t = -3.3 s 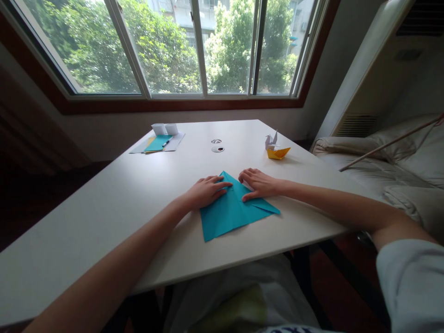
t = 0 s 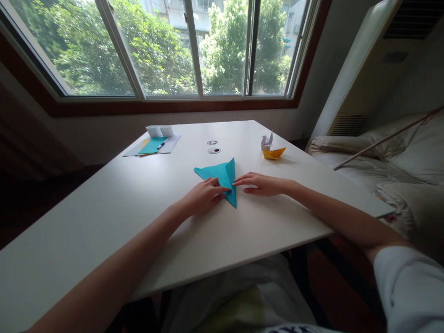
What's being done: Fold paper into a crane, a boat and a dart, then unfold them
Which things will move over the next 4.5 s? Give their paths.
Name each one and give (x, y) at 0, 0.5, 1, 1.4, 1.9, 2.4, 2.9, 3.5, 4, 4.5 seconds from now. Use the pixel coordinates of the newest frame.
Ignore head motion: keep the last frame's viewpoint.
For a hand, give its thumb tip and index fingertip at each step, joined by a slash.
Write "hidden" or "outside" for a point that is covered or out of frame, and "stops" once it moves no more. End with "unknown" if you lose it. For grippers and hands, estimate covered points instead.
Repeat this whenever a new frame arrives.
teal paper dart: (223, 178) (224, 179) (226, 179) (224, 181) (226, 181) (226, 180) (223, 182) (239, 197) (246, 191) (246, 190)
left hand: (225, 195)/(232, 191) (220, 204)/(229, 195) (220, 211)/(232, 203) (221, 212)/(231, 203) (219, 211)/(230, 202) (218, 211)/(230, 203) (219, 209)/(229, 206) (216, 195)/(221, 194) (220, 197)/(226, 192) (220, 194)/(226, 192)
right hand: (245, 191)/(233, 187) (241, 196)/(230, 190) (239, 193)/(231, 190) (224, 187)/(225, 181) (227, 171)/(228, 160) (233, 161)/(235, 152) (233, 185)/(225, 181) (232, 202)/(229, 202) (245, 180)/(246, 175) (240, 186)/(237, 176)

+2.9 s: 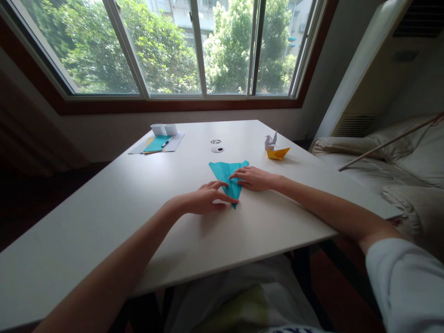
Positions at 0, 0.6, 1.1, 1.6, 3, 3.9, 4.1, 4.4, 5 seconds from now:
teal paper dart: (230, 180) (246, 196) (252, 190) (252, 189) (239, 180) stops
left hand: (225, 207)/(235, 204) (222, 193)/(227, 192) (226, 195)/(232, 190) (227, 192)/(232, 190) (224, 200)/(230, 198) (231, 206)/(237, 206) (232, 206)/(239, 207) (229, 201)/(234, 201) (214, 186)/(218, 188)
right hand: (239, 183)/(230, 180) (238, 200)/(235, 200) (251, 179)/(252, 173) (246, 185)/(242, 174) (246, 186)/(241, 177) (242, 186)/(235, 172) (245, 179)/(240, 166) (249, 178)/(243, 166) (254, 182)/(251, 181)

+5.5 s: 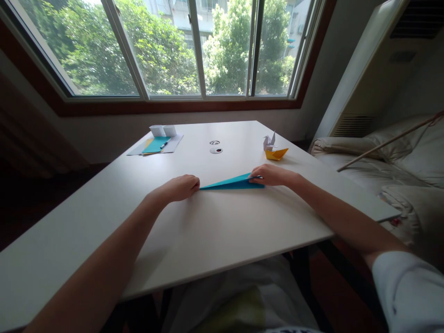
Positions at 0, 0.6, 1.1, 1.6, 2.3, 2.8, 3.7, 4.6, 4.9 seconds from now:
left hand: (195, 188)/(194, 193) (225, 200)/(232, 193) (230, 203)/(238, 198) (233, 201)/(238, 194) (228, 199)/(237, 196) (231, 207)/(238, 208) (234, 208)/(239, 209) (228, 206)/(232, 209) (214, 196)/(215, 196)
right hand: (251, 181)/(251, 183) (254, 175)/(245, 175) (251, 170)/(246, 157) (242, 181)/(238, 178) (238, 187)/(233, 184) (237, 188)/(233, 183) (237, 186)/(231, 181) (228, 175)/(224, 165) (242, 181)/(235, 170)

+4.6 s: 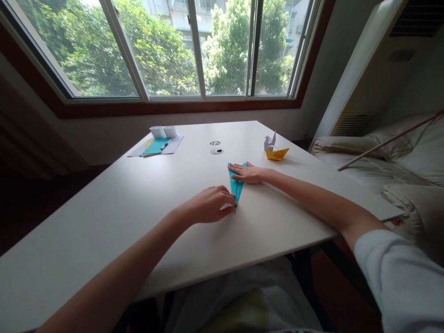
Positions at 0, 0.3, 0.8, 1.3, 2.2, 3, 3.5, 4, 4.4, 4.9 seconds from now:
teal paper dart: (237, 183) (233, 181) (236, 182) (235, 177) (228, 184) (231, 185) (232, 184) (234, 183) (238, 186) (238, 189)
left hand: (233, 209)/(236, 212) (218, 199)/(218, 199) (219, 197)/(221, 178) (216, 181)/(217, 183) (224, 195)/(217, 200) (228, 197)/(228, 191) (229, 206)/(232, 195) (229, 220)/(232, 194) (232, 221)/(237, 194) (233, 220)/(238, 196)
right hand: (231, 178)/(227, 167) (245, 183)/(238, 172) (250, 184)/(243, 176) (257, 182)/(249, 173) (244, 177)/(238, 170) (240, 193)/(230, 193) (241, 194)/(231, 194) (243, 193)/(235, 194) (238, 200)/(226, 185) (239, 191)/(231, 179)

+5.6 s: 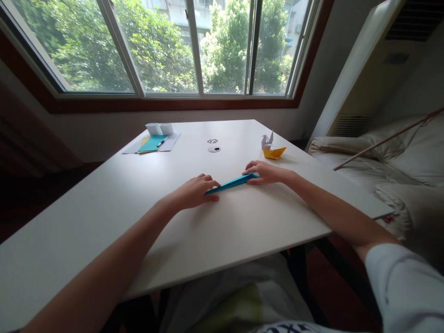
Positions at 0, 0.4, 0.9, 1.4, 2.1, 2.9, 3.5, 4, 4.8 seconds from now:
teal paper dart: (234, 182) (236, 178) (239, 183) (233, 183) (246, 184) (232, 162) (217, 153) (234, 156) (247, 151)
left hand: (219, 198)/(220, 189) (210, 185)/(214, 183) (207, 188)/(208, 190) (218, 188)/(220, 191) (193, 198)/(192, 200) (210, 165)/(213, 175) (196, 161)/(196, 164) (208, 166)/(205, 166) (213, 171)/(208, 171)
right hand: (248, 184)/(242, 176) (251, 178)/(242, 163) (251, 180)/(252, 180) (228, 186)/(227, 187) (260, 183)/(261, 180) (248, 166)/(245, 164) (248, 157)/(249, 158) (247, 162)/(249, 158) (246, 157)/(250, 155)

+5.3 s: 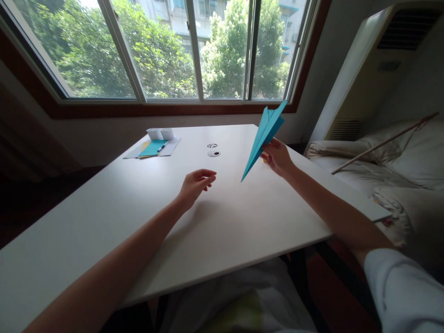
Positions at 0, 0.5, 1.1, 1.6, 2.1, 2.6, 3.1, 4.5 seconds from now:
teal paper dart: (264, 135) (281, 173) (287, 177) stops
left hand: (218, 178)/(216, 176) (212, 177)/(210, 175) (213, 179)/(212, 178) (204, 174)/(205, 174) (208, 183)/(199, 175) unknown
right hand: (259, 146)/(260, 143) (293, 169)/(289, 168) (298, 175)/(292, 174) (287, 164)/(282, 161) (230, 173)/(231, 163) (218, 186)/(225, 173) unknown

